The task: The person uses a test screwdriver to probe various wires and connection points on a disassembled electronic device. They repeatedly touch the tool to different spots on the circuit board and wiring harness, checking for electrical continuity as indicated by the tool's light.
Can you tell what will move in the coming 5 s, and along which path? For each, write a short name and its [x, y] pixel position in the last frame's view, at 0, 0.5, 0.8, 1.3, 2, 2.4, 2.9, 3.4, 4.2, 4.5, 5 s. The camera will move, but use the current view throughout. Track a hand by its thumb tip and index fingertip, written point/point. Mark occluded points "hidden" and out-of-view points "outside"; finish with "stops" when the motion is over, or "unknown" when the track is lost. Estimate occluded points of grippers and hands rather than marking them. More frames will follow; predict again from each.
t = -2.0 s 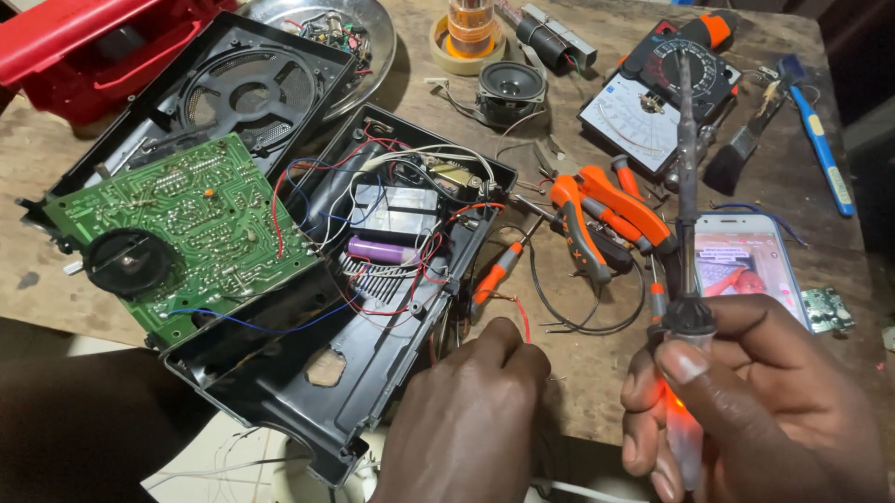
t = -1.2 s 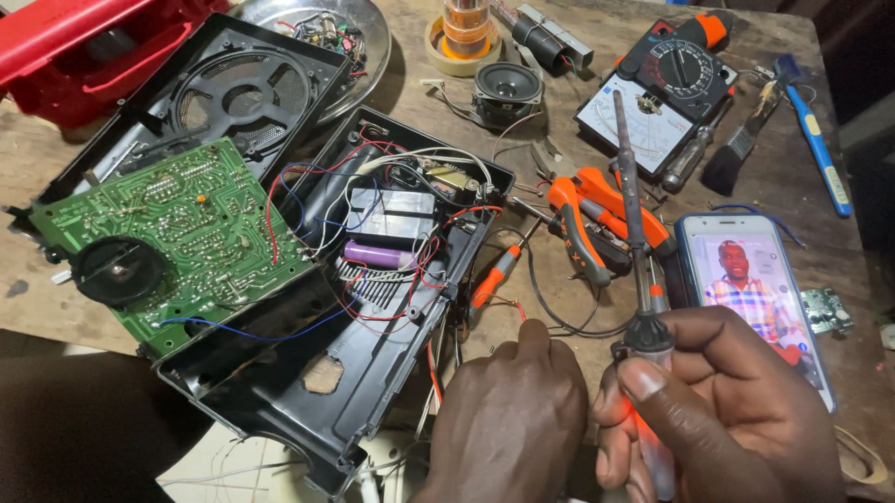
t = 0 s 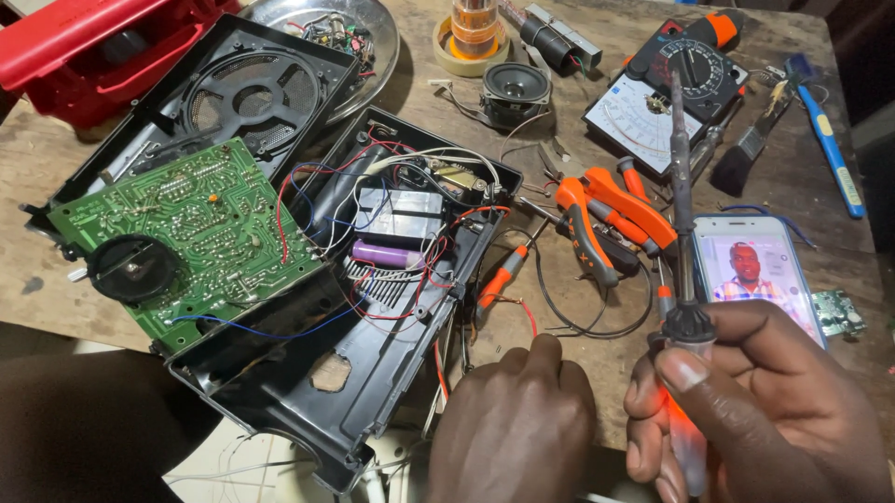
probe tool with clear red-lit handle (soldering iron): [687, 313] [682, 311] [690, 311] [680, 306] [637, 342] [635, 334] [633, 346] [633, 339] [633, 327] [643, 321] [633, 331]
short thin piece of solder wire: hidden hidden hidden hidden [594, 368] [583, 358] [581, 366] [577, 372] [576, 365] [579, 360] [574, 367]
left hand: [571, 408]/[556, 401] [567, 377]/[560, 381] [564, 373]/[556, 375] [574, 364]/[577, 382] [581, 372]/[564, 398] [576, 357]/[579, 372] [562, 362]/[556, 399] [566, 357]/[559, 386] [563, 355]/[567, 378] [571, 369]/[577, 363] [551, 378]/[549, 383]
right hand: [664, 355]/[668, 353] [661, 354]/[669, 351] [673, 357]/[683, 350] [639, 360]/[669, 338] [596, 382]/[594, 355] [593, 378]/[593, 357] [590, 388]/[587, 364] [586, 384]/[583, 378] [580, 371]/[586, 397] [593, 364]/[589, 370] [584, 373]/[585, 384]

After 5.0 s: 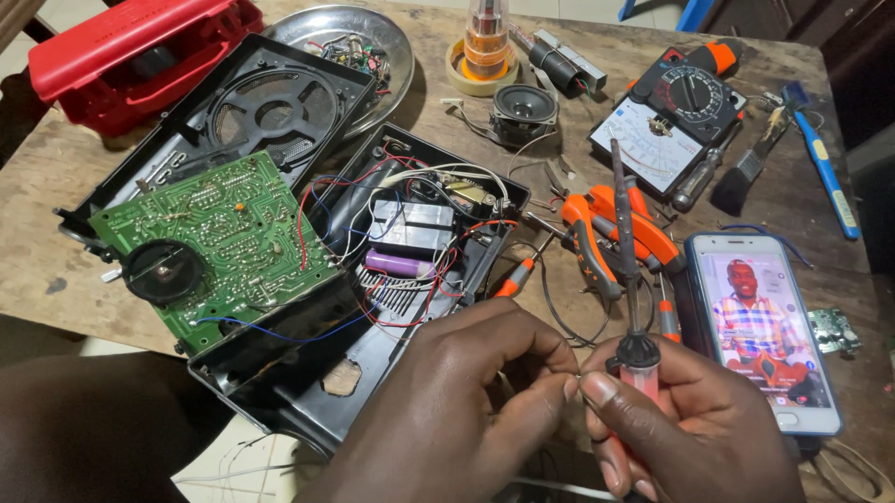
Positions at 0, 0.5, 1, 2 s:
probe tool with clear red-lit handle (soldering iron): [635, 342] [585, 355] [557, 371] [574, 395]
short thin piece of solder wire: [578, 376] [449, 298] [436, 309] [426, 312]
left hand: [558, 383]/[555, 388] [431, 301]/[430, 309] [422, 322]/[418, 326] [412, 326]/[409, 335]
right hand: [587, 382]/[587, 394] [576, 391]/[548, 359] [551, 399]/[542, 383] [558, 410]/[578, 421]

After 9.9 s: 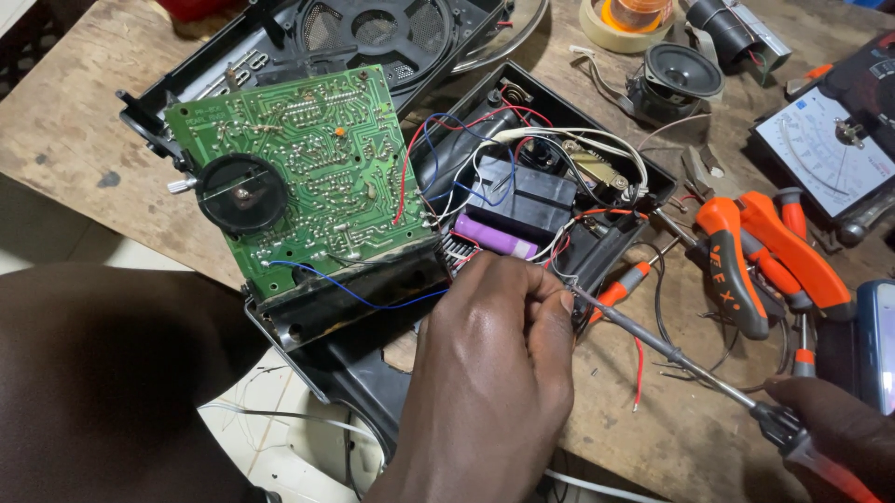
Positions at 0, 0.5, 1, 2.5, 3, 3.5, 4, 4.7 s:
probe tool with clear red-lit handle (soldering iron): [764, 415] [775, 409] [713, 322] [608, 376] [576, 397] [565, 402] [557, 421] [655, 381]
short thin piece of solder wire: [572, 286] [572, 284] hidden [559, 290] [561, 293] [567, 296] [567, 296] [663, 338]
left hand: [553, 301]/[549, 310] [544, 291]/[545, 300] [545, 297]/[545, 295] [547, 292]/[551, 294] [545, 299]/[548, 297] [551, 307]/[551, 302] [550, 306]/[552, 303] [636, 338]/[631, 331]
right hand: [883, 397]/[874, 379] [861, 418]/[866, 401] [697, 374]/[702, 343] [584, 377]/[572, 397] [558, 403]/[534, 412] [533, 424]/[496, 426] [543, 455]/[520, 440] [650, 404]/[592, 425]

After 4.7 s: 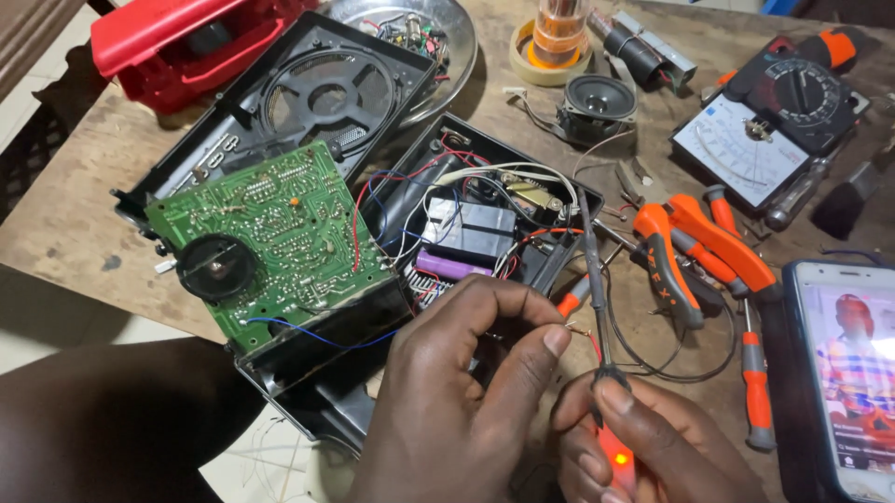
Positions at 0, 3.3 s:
probe tool with clear red-lit handle (soldering iron): [608, 372] [557, 412]
short thin piece of solder wire: [576, 330] [508, 301]
left hand: [551, 333]/[553, 327] [486, 308]/[487, 305]
right hand: [606, 394]/[558, 421] [529, 474]/[535, 435]

